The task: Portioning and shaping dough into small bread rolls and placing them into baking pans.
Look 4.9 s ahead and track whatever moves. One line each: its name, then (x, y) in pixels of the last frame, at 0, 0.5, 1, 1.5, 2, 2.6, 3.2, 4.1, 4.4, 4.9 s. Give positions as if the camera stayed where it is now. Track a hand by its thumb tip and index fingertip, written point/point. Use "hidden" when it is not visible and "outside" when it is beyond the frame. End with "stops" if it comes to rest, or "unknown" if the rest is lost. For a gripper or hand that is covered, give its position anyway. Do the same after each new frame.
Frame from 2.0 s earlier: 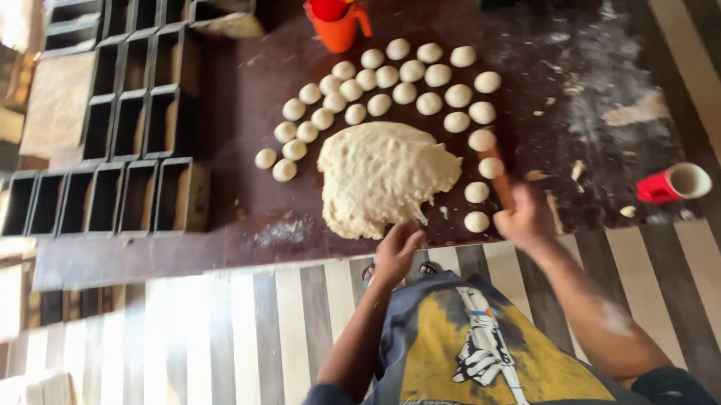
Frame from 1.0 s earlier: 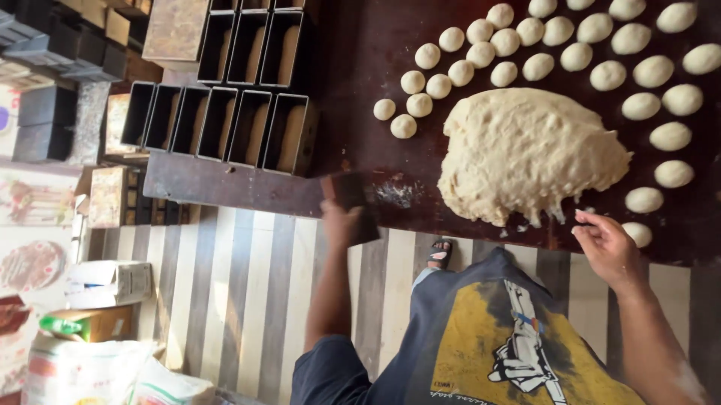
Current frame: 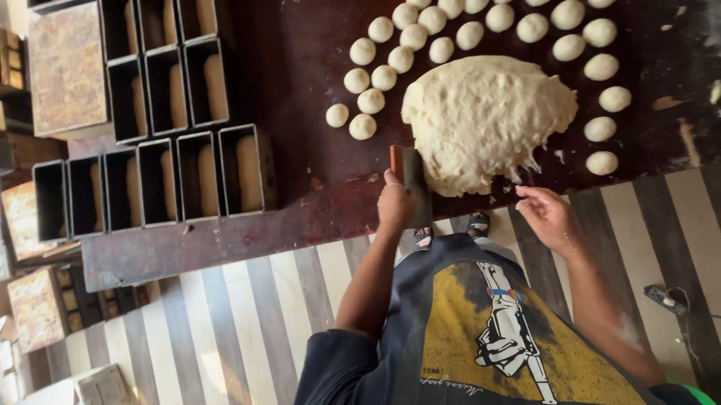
dough scraper with wooden handle: (410, 183) (385, 192) (410, 176) (370, 185) (408, 171) (463, 122) (670, 128) (699, 113) stops
large mass of dough: (487, 124) (487, 124) (487, 124) (487, 124) (487, 124) (487, 124) (487, 124) (474, 101) (492, 93) (482, 97)
left hand: (410, 187)/(386, 170) (380, 198)/(364, 180) (407, 185)/(393, 166) (364, 189)/(349, 177) (400, 178)/(387, 158) (453, 134)/(436, 116) (604, 134)/(609, 108) (509, 189)/(490, 176) (506, 145)/(489, 122) (511, 65)/(488, 49)
right hand: (522, 203)/(520, 189) (491, 189)/(486, 179) (426, 181)/(426, 173) (464, 183)/(472, 168) (478, 158)/(476, 153) (493, 188)/(484, 166) (679, 136)/(674, 135) (535, 91)/(526, 102) (565, 117)/(565, 90) (631, 95)/(626, 86)

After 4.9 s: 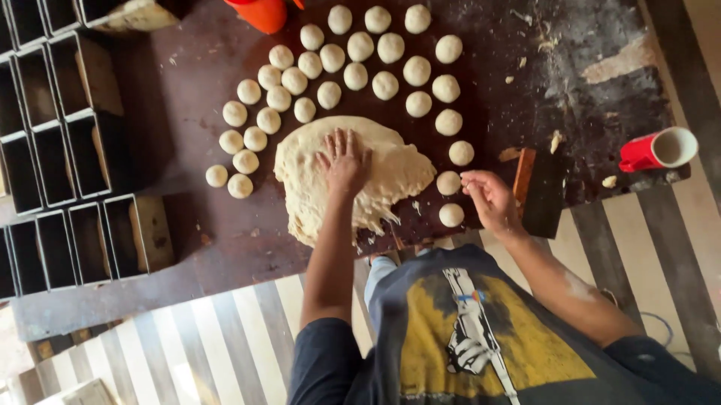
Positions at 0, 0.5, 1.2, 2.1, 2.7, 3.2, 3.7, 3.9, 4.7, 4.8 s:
large mass of dough: (347, 177) (336, 185) (336, 180) (344, 204) (344, 192) stops
left hand: (368, 149)/(349, 130) (296, 242)/(284, 231) (315, 183)/(298, 160) (353, 266)/(360, 253) (358, 238)/(366, 224) (352, 247)/(353, 231) unknown
right hand: (469, 186)/(465, 177) (309, 172)/(301, 140) (320, 182)/(312, 150) (344, 265)/(345, 256) (393, 293)/(390, 282) (371, 271)/(356, 246) (364, 251)/(385, 223) (369, 258)/(391, 226) (375, 261)/(387, 222) (371, 262)/(382, 225)

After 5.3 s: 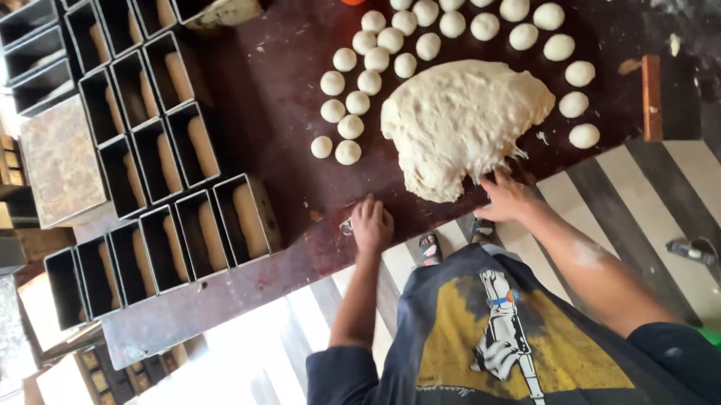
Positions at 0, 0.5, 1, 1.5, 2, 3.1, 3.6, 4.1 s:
left hand: (380, 210)/(377, 206) (368, 198)/(363, 201) (380, 209)/(374, 196) (394, 201)/(389, 195) (389, 198)/(382, 194) (450, 166)/(453, 159) (429, 162)/(423, 151) (372, 211)/(365, 207)
right hand: (478, 215)/(480, 175) (480, 213)/(481, 169) (477, 205)/(479, 167) (479, 201)/(480, 169) (493, 185)/(504, 163) (459, 153)/(461, 160) (441, 155)/(436, 169) (442, 195)/(451, 165)

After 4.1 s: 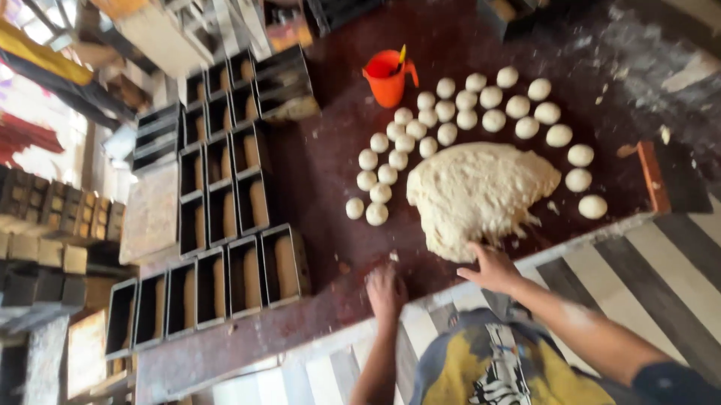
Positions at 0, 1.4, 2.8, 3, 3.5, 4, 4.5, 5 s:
small dough ball: hidden (388, 244) hidden hidden hidden hidden hidden (396, 286)
left hand: (394, 275)/(388, 271) (385, 242)/(385, 231) (376, 281)/(371, 280) (373, 288)/(371, 287) (391, 284)/(389, 277) (394, 282)/(392, 282) (410, 284)/(405, 275) (404, 288)/(391, 271)
right hand: (461, 268)/(469, 241) (450, 259)/(448, 244) (459, 257)/(464, 250) (459, 271)/(465, 244) (483, 265)/(484, 256) (485, 280)/(489, 265) (488, 290)/(489, 274) (488, 287)/(489, 273)

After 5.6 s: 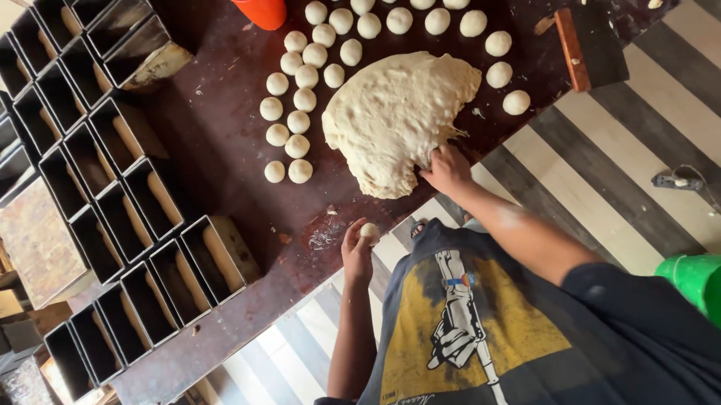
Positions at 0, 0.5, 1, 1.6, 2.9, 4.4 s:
small dough ball: (370, 233) (365, 238) hidden hidden (338, 234) (497, 11)
left hand: (367, 235)/(364, 219) (364, 236)/(361, 224) (361, 223)/(356, 216) (336, 238)/(329, 234) (329, 219)/(324, 215) (488, 86)/(473, 71)
right hand: (421, 170)/(430, 158) (426, 214)/(426, 215) (404, 223)/(398, 197) (447, 190)/(446, 167) (448, 201)/(447, 183) (581, 94)/(572, 90)

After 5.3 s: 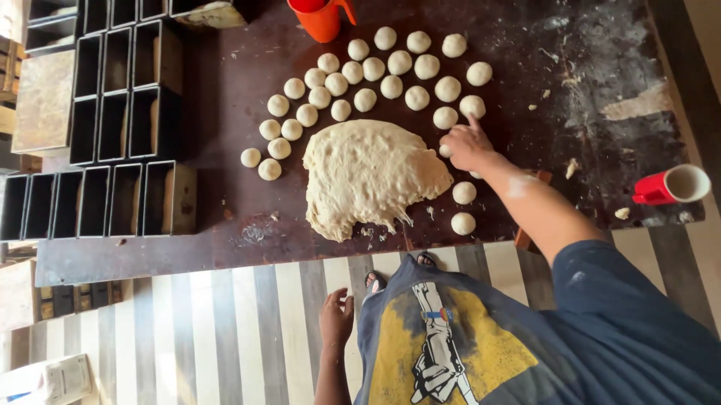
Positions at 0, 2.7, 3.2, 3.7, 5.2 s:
small dough ball: (447, 149) hidden (393, 103) stops
black twelve-cup baking tray: hidden outside outside (262, 144) (116, 166)
left hand: (350, 297)/(346, 290) outside outside (257, 233)/(248, 224) (261, 149)/(238, 133)

